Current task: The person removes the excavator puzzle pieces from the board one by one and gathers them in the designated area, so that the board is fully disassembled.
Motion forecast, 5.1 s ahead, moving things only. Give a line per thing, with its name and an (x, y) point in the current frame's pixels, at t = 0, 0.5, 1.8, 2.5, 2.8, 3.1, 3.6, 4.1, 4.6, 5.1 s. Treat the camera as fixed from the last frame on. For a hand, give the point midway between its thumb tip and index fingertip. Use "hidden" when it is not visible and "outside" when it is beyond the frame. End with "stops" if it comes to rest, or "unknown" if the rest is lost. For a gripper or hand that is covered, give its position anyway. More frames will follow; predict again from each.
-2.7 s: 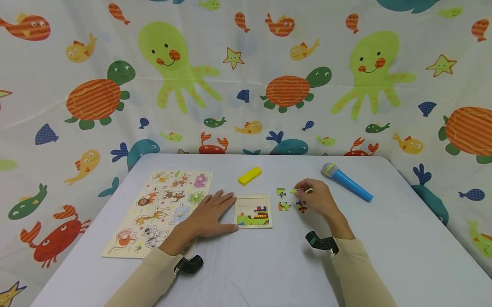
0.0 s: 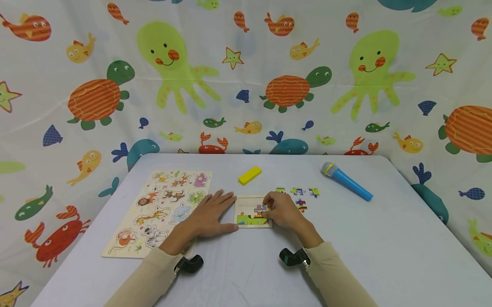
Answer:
purple and red jigsaw piece: (261, 208) (261, 208) (264, 209) (264, 205) (270, 202) (274, 196) (284, 191) (294, 188) (304, 190) (312, 196)
right hand: (258, 211) (258, 211) (258, 215) (259, 210) (264, 207) (269, 202) (279, 194) (291, 189) (304, 188) (311, 191)

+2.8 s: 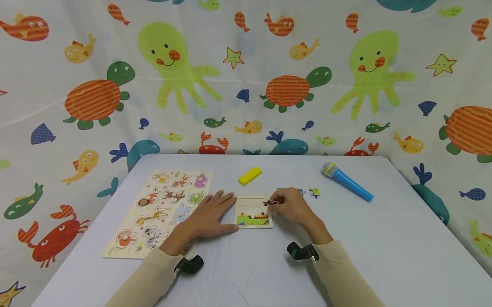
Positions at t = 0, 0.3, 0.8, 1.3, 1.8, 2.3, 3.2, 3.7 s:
purple and red jigsaw piece: (270, 202) (274, 197) (284, 191) (294, 188) (304, 190) (312, 197) (317, 204) (317, 205)
right hand: (265, 208) (269, 202) (279, 194) (291, 190) (304, 189) (311, 191) (315, 200) (316, 202)

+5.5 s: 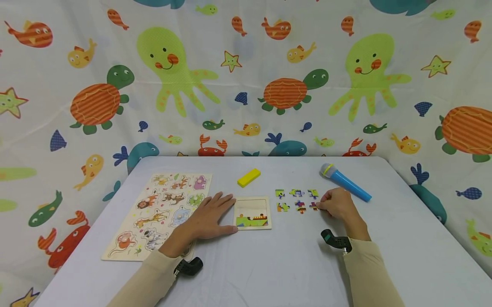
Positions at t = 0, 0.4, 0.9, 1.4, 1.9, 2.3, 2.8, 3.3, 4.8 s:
right hand: (315, 206) (315, 205) (313, 196) (305, 187) (288, 186) (279, 189) (266, 196) (251, 205) (240, 223)

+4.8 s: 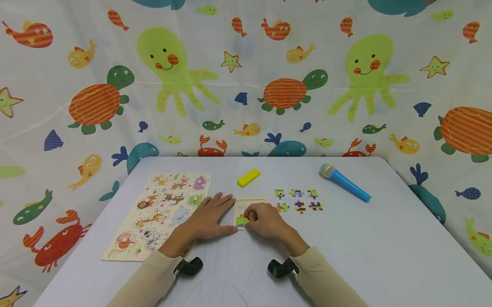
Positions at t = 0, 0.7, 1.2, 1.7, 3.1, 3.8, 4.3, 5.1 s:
green and blue corner jigsaw piece: (241, 221) (242, 220) (242, 219) (242, 220) (270, 218) (282, 223) stops
right hand: (240, 223) (241, 223) (241, 221) (240, 220) (269, 216) (281, 220) stops

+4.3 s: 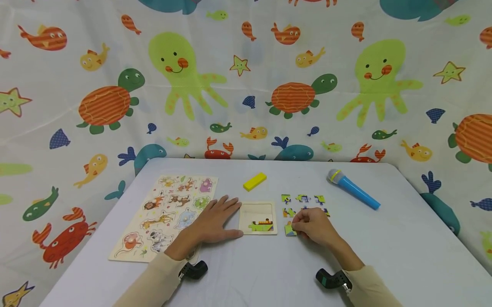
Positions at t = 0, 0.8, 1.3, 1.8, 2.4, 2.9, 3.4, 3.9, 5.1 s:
right hand: (289, 226) (289, 227) (288, 226) (288, 226) (289, 227) (289, 226) (282, 220) (260, 220) (255, 227)

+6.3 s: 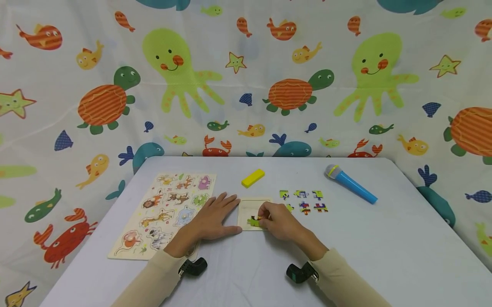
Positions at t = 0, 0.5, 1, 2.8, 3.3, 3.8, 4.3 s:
lime green edge jigsaw piece: (254, 222) (256, 221) (264, 219) (305, 221) stops
right hand: (255, 221) (256, 217) (265, 216) (306, 218) stops

